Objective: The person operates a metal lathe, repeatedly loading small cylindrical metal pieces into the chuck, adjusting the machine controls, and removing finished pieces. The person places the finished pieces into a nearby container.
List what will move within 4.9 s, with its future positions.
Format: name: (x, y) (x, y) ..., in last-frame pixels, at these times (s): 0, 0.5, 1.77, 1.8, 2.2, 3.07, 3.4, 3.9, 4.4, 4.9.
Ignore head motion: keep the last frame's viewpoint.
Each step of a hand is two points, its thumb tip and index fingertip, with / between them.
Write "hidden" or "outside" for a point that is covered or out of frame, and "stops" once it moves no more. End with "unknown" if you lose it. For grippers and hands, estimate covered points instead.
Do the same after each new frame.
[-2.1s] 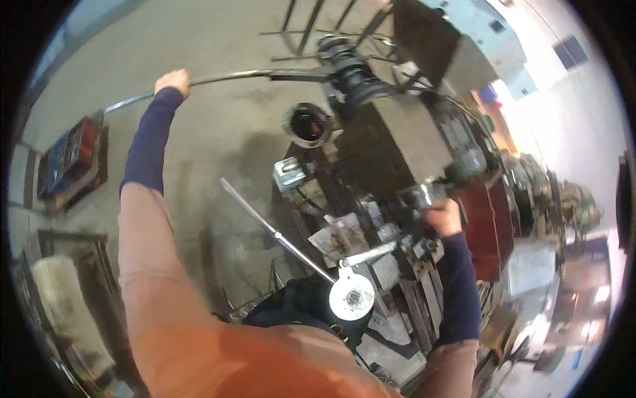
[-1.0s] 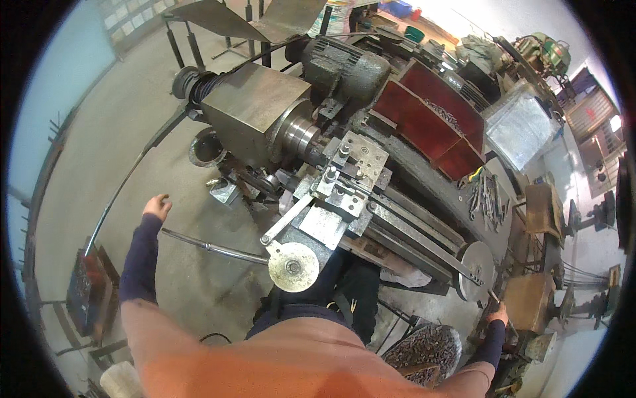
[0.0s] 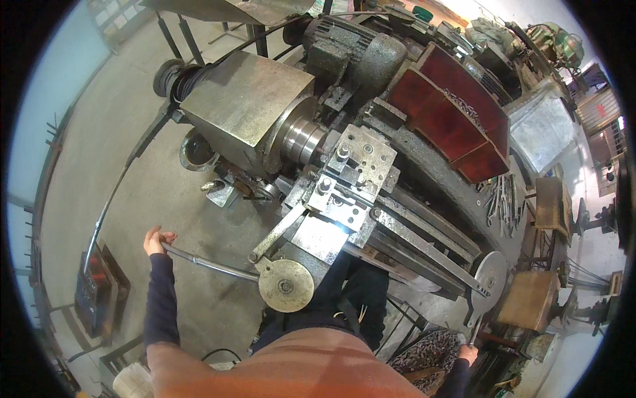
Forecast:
long curved steel clamping lever: (124, 172) (124, 172) (124, 172) (124, 172) (124, 172) (124, 172) (124, 172) (116, 181) (140, 197) (366, 384)
steel feed lever with brass disc: (212, 266) (211, 263) (233, 223) (225, 225) (232, 223) stops
steel feed lever with large grey disc: (476, 326) (477, 322) (478, 319) (478, 314) (496, 300) (503, 314) stops
lathe tool slide with tool posts: (352, 179) (350, 175) (356, 162) (349, 161) (358, 164) (364, 160) stops
small cylindrical metal piece: hidden hidden hidden hidden hidden hidden hidden (306, 140) (313, 140) (515, 158)
left hand: (157, 234)/(158, 225) (158, 232)/(160, 225) (199, 169)/(200, 167) (196, 170)/(196, 168) (204, 170)/(205, 168) (229, 186)/(222, 184) (216, 190)/(210, 186) (110, 202)/(107, 203) (150, 229)/(141, 229) (222, 211)/(224, 199)
right hand: (466, 345)/(468, 348) (465, 343)/(469, 345) (470, 337)/(474, 340) (473, 335)/(477, 338) (499, 312)/(505, 311) (475, 320)/(480, 311) (464, 245)/(466, 219) (310, 158)/(315, 143) (317, 158)/(321, 142) (504, 187)/(514, 158)

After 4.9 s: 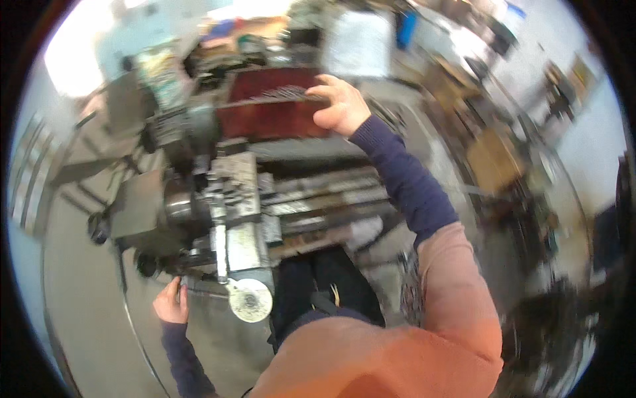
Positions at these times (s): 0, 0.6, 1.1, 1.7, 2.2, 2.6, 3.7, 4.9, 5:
small cylindrical metal piece: hidden hidden hidden (454, 283) (445, 264) (313, 271) (298, 269) (292, 275) (292, 273)
left hand: (182, 288)/(177, 280) (193, 275)/(194, 276) (189, 275)/(190, 271) (190, 275)/(188, 271) (190, 276)/(188, 265) (302, 270)/(310, 274) (289, 267)/(304, 276) (283, 270)/(287, 279) (275, 266)/(281, 277)
right hand: (321, 115)/(311, 93) (461, 285)/(461, 280) (452, 296)/(451, 285) (456, 294)/(456, 290) (451, 284)/(446, 268) (342, 290)/(319, 273) (326, 289)/(299, 272) (316, 293)/(294, 281) (314, 293)/(294, 281)

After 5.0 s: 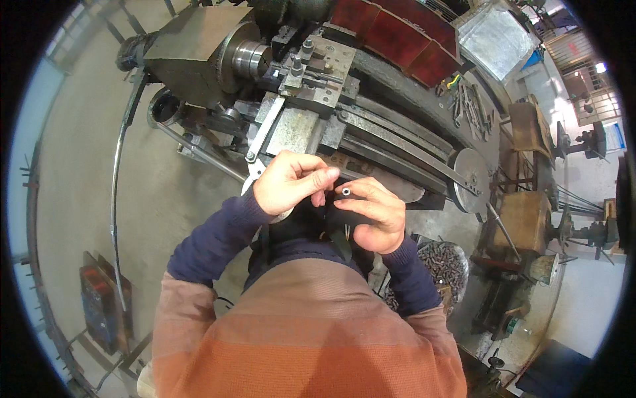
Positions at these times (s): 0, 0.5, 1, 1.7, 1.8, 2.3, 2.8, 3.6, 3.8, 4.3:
long curved steel clamping lever: (114, 179) (114, 179) (114, 179) (116, 169) (109, 169) (102, 190) (102, 190) (116, 176) (119, 167) (99, 151)
small cylindrical metal piece: (346, 192) (347, 184) (280, 78) (273, 66) (264, 73) (278, 131) (272, 135) (271, 68) (276, 69) (277, 69)
left hand: (335, 174)/(330, 189) (324, 177)/(328, 178) (128, 176)/(127, 157) (123, 218)/(117, 214) (122, 204)/(115, 197) (264, 125)/(288, 136) (267, 132)/(271, 144) (126, 214)/(117, 210) (120, 206)/(116, 200) (90, 180)/(88, 176)
right hand: (354, 227)/(342, 201) (356, 227)/(343, 196) (311, 95)/(287, 79) (293, 68)/(281, 63) (299, 88)/(269, 74) (298, 161)/(271, 140) (287, 164)/(269, 153) (285, 73)/(278, 69) stops

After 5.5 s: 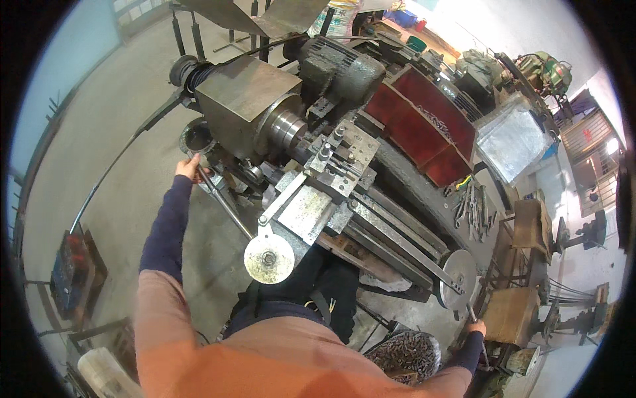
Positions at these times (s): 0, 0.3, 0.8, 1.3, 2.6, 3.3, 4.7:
steel feed lever with brass disc: (223, 202) (226, 205) (227, 202) (225, 203) (205, 232) (199, 243) (194, 242)
steel feed lever with large grey disc: (471, 312) (455, 330) (451, 336) (460, 325) (448, 339) (471, 318) (465, 337)
lathe tool slide with tool posts: (343, 159) (344, 160) (344, 159) (344, 159) (334, 172) (331, 173) (325, 178)
left hand: (193, 157)/(193, 158) (207, 162)/(203, 161) (207, 162)/(204, 160) (204, 159)/(202, 160) (155, 215)/(153, 212) (143, 222)/(141, 225) (113, 162)/(110, 164)
right hand: (469, 326)/(475, 323) (447, 352)/(450, 354) (434, 362)/(439, 368) (455, 351)/(459, 353) (433, 364)/(437, 370) (474, 336)/(479, 339) (309, 147)/(312, 143)

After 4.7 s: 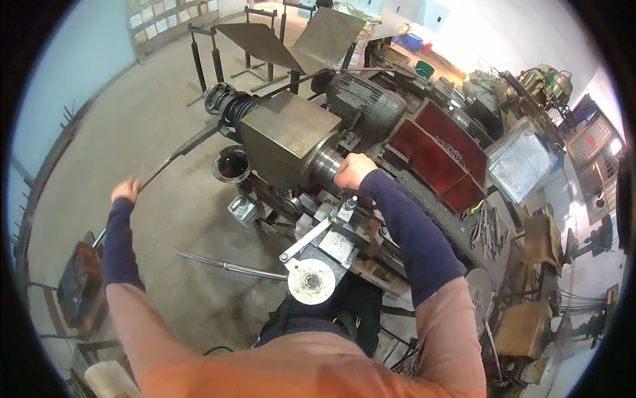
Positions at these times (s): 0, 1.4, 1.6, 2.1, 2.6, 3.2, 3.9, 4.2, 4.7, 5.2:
long curved steel clamping lever: (154, 176) (172, 213) (172, 213) (172, 213) (178, 198) (156, 165) (154, 176) stops
steel feed lever with large grey disc: (490, 338) (490, 338) (490, 338) hidden hidden hidden hidden (487, 328) (469, 338) (467, 336)
small cylindrical metal piece: (339, 174) (357, 242) (354, 244) (350, 175) (340, 174) (346, 174) hidden hidden hidden hidden
left hand: (138, 183)/(134, 184) (348, 238)/(356, 253) (348, 240)/(349, 246) (238, 194)/(238, 179) (171, 234)/(161, 225) (137, 181)/(134, 176) (223, 203)/(226, 194) (182, 235)/(179, 229) (170, 247)/(170, 245) (176, 235)/(177, 232)
right hand: (342, 180)/(344, 175) (355, 278)/(349, 247) (359, 274)/(352, 249) (362, 182)/(356, 175) (345, 177)/(339, 172) (349, 181)/(349, 176) (485, 296)/(485, 287) (484, 343)/(489, 340) (459, 365)/(462, 366) (452, 367)/(457, 367)

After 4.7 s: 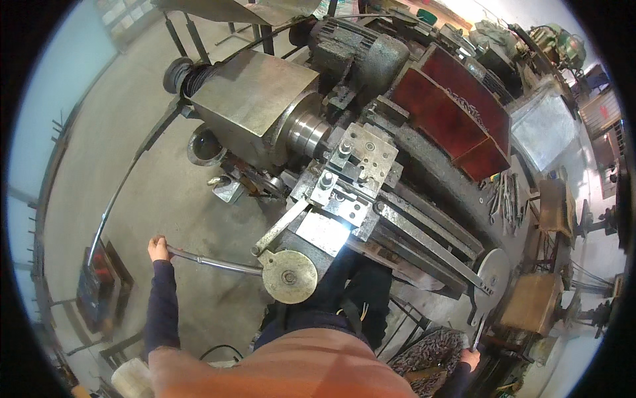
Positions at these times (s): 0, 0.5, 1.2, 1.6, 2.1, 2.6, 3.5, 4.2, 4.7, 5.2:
steel feed lever with large grey disc: (479, 330) (476, 332) (505, 310) (511, 327) stops
small cylindrical metal piece: hidden hidden hidden hidden hidden (328, 142) (379, 172) (380, 306) (408, 278) (503, 131)
left hand: (161, 238)/(161, 235) (164, 225)/(166, 221) (195, 190)/(192, 182) (223, 188)/(217, 186) (230, 188)/(228, 183) (168, 152)/(167, 146) (172, 231)/(166, 218) (369, 310)/(379, 298) (355, 298)/(366, 288) (262, 239)/(267, 230)
right hand: (467, 351)/(471, 351) (460, 353)/(465, 353) (506, 319)/(510, 320) (486, 335)/(495, 330) (511, 257)/(516, 240) (346, 145)/(335, 137) (405, 201)/(383, 182) (397, 345)/(378, 312) (414, 307)/(407, 289) (501, 148)/(499, 131)

